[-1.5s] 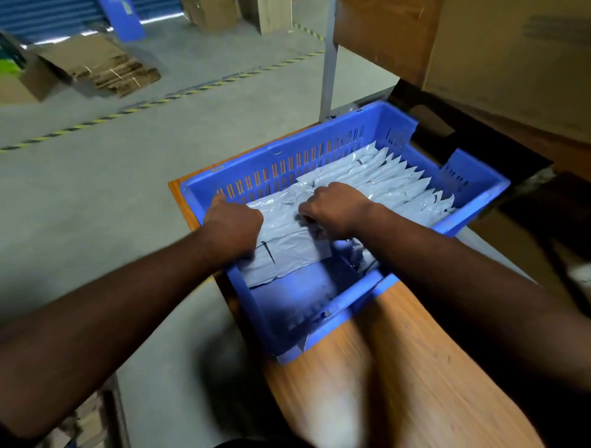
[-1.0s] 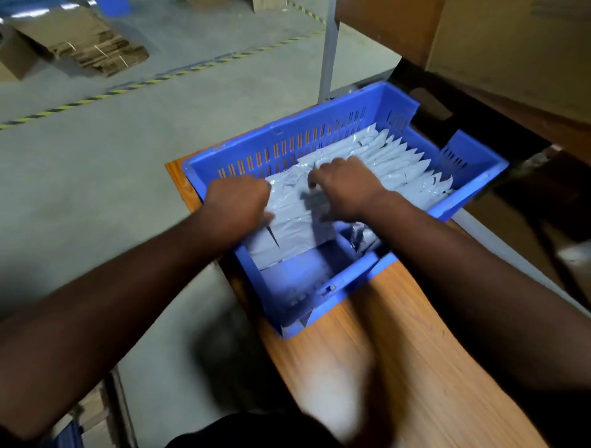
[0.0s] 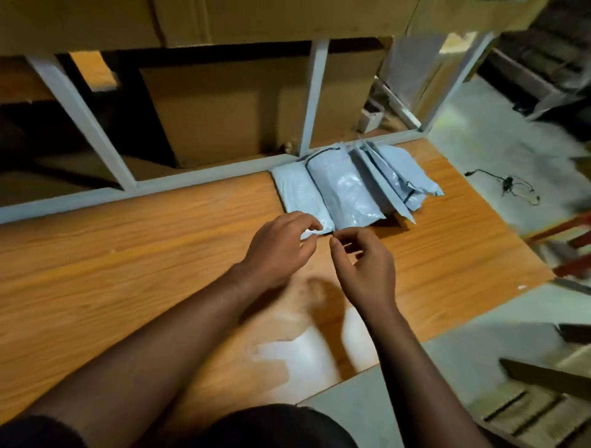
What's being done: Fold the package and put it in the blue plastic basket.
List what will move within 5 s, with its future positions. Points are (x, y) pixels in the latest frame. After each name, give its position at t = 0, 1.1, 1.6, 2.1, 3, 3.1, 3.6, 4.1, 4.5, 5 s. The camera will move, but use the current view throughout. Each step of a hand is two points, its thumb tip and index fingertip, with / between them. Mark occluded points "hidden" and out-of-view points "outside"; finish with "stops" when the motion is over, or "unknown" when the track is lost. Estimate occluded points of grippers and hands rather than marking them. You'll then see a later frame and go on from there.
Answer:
grey plastic mailer package with black stripe: (340, 188) (263, 208) (221, 261) (222, 263) (225, 263) (226, 263) (228, 263) (225, 264) (228, 262) (230, 262)
left hand: (314, 237)/(318, 229) (235, 229)/(228, 219) (215, 272)/(202, 256) (216, 257)/(213, 243) (214, 259)/(197, 245) (214, 260)/(193, 245) (209, 262)/(187, 243) (222, 255)/(217, 241) (221, 262)/(213, 248) (217, 264)/(180, 246)
right hand: (335, 241)/(335, 237) (297, 231)/(289, 213) (238, 255)/(236, 246) (224, 248)/(224, 238) (235, 251)/(233, 232) (243, 254)/(241, 234) (250, 253)/(251, 227) (230, 257)/(226, 238) (242, 260)/(241, 237) (249, 259)/(255, 227)

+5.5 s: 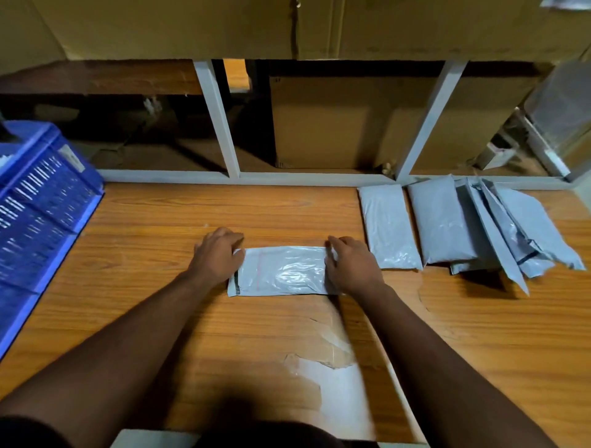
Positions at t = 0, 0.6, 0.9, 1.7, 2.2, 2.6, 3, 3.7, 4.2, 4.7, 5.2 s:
grey plastic mailer package with black stripe: (284, 271) (284, 234) (288, 258) (284, 261) (285, 261) (286, 260) (286, 266) (297, 266) (292, 266) (296, 270) (227, 278)
left hand: (243, 248)/(241, 236) (224, 230)/(228, 227) (235, 288)/(237, 285) (278, 256)/(273, 238) (276, 259)/(261, 238) (280, 260)/(260, 235) (274, 259)/(252, 236) (283, 254)/(273, 237) (289, 261)/(286, 243) (288, 274)/(273, 241) (188, 278)/(191, 271)
right hand: (328, 256)/(331, 240) (341, 227)/(342, 225) (342, 282)/(339, 276) (286, 260)/(285, 240) (298, 255)/(303, 235) (302, 253)/(310, 233) (306, 263)/(320, 241) (316, 255)/(325, 235) (299, 259)/(302, 238) (313, 270)/(324, 243) (260, 250)/(258, 246)

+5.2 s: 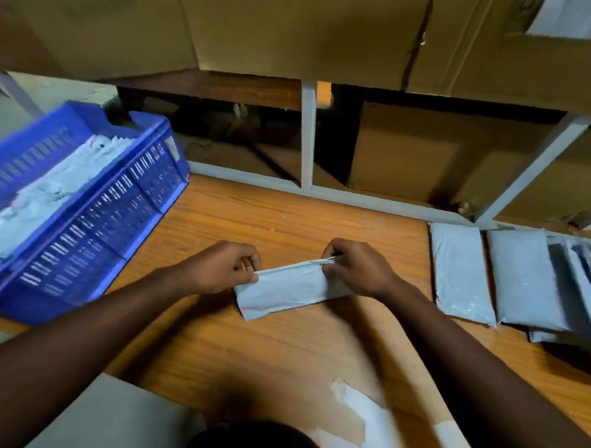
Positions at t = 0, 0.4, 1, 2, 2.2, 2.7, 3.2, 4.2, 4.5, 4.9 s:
grey plastic mailer package with black stripe: (291, 286) (52, 167) outside (6, 245) outside (10, 264) outside outside outside hidden
left hand: (256, 279)/(260, 273) (44, 197)/(46, 179) outside outside outside (16, 243)/(17, 217) (7, 238)/(4, 233) (25, 172)/(38, 162) (214, 211)/(228, 204) (424, 289)/(435, 278)
right hand: (326, 266)/(325, 263) (128, 138)/(127, 134) (30, 187)/(32, 182) (51, 209)/(57, 200) (8, 201)/(16, 200) (16, 219)/(73, 224) (17, 220)/(59, 222) (36, 157)/(30, 157) (220, 220)/(218, 213) (459, 302)/(457, 296)

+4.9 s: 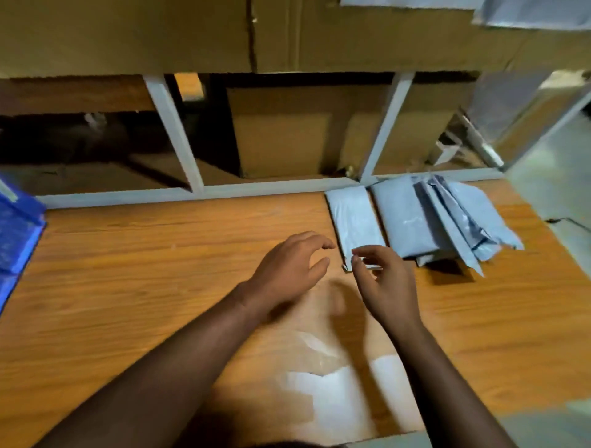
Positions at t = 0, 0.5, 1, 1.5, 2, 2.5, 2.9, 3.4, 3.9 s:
grey plastic mailer package: (356, 224) (356, 221) (300, 252) (295, 256) (293, 257) (292, 258) (292, 257) (301, 256) (299, 256)
left hand: (327, 258)/(334, 244) (309, 258)/(313, 246) (279, 266)/(271, 249) (281, 248)/(274, 238) (277, 244)/(268, 228) (277, 245)/(268, 229) (277, 247)/(272, 231) (300, 243)/(283, 226) (298, 246)/(281, 226)
right hand: (357, 258)/(354, 254) (340, 248)/(360, 224) (313, 264)/(307, 260) (304, 241)/(294, 234) (289, 240)/(286, 223) (287, 240)/(283, 224) (288, 240)/(282, 224) (311, 231)/(310, 213) (308, 233)/(307, 217)

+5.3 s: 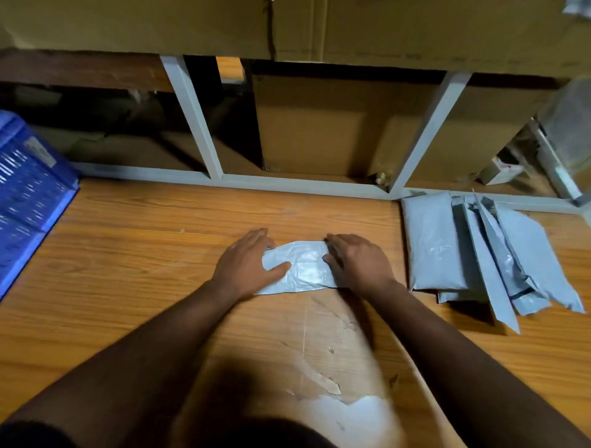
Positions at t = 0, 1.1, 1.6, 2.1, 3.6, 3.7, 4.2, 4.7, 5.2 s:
grey plastic mailer package: (300, 267) (298, 259) (300, 260) (302, 260) (299, 260) (299, 261) (297, 261) (298, 251) (299, 260)
left hand: (288, 265)/(273, 243) (289, 242)/(288, 221) (286, 249)/(285, 232) (294, 257)/(285, 233) (290, 255)/(293, 232) (291, 258)/(293, 238) (274, 253)/(271, 231) (269, 267)/(269, 258) (289, 255)/(288, 237)
right hand: (326, 257)/(332, 242) (294, 250)/(297, 234) (295, 253)/(297, 234) (318, 251)/(320, 232) (303, 249)/(304, 230) (299, 258)/(302, 241) (330, 250)/(333, 227) (338, 266)/(336, 257) (301, 257)/(303, 236)

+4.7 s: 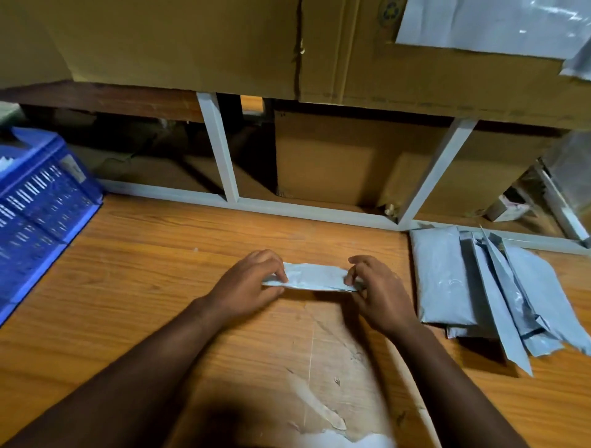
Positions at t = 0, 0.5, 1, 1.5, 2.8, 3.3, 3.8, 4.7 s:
grey plastic mailer package: (312, 277) (311, 286) (311, 288) (309, 287) outside outside outside outside
left hand: (282, 291)/(284, 282) (302, 280)/(301, 263) (302, 283)/(303, 266) (293, 277)/(285, 258) outside outside outside outside
right hand: (350, 294)/(349, 285) (314, 283)/(316, 263) (313, 284)/(314, 263) (332, 283)/(337, 265) outside outside outside outside

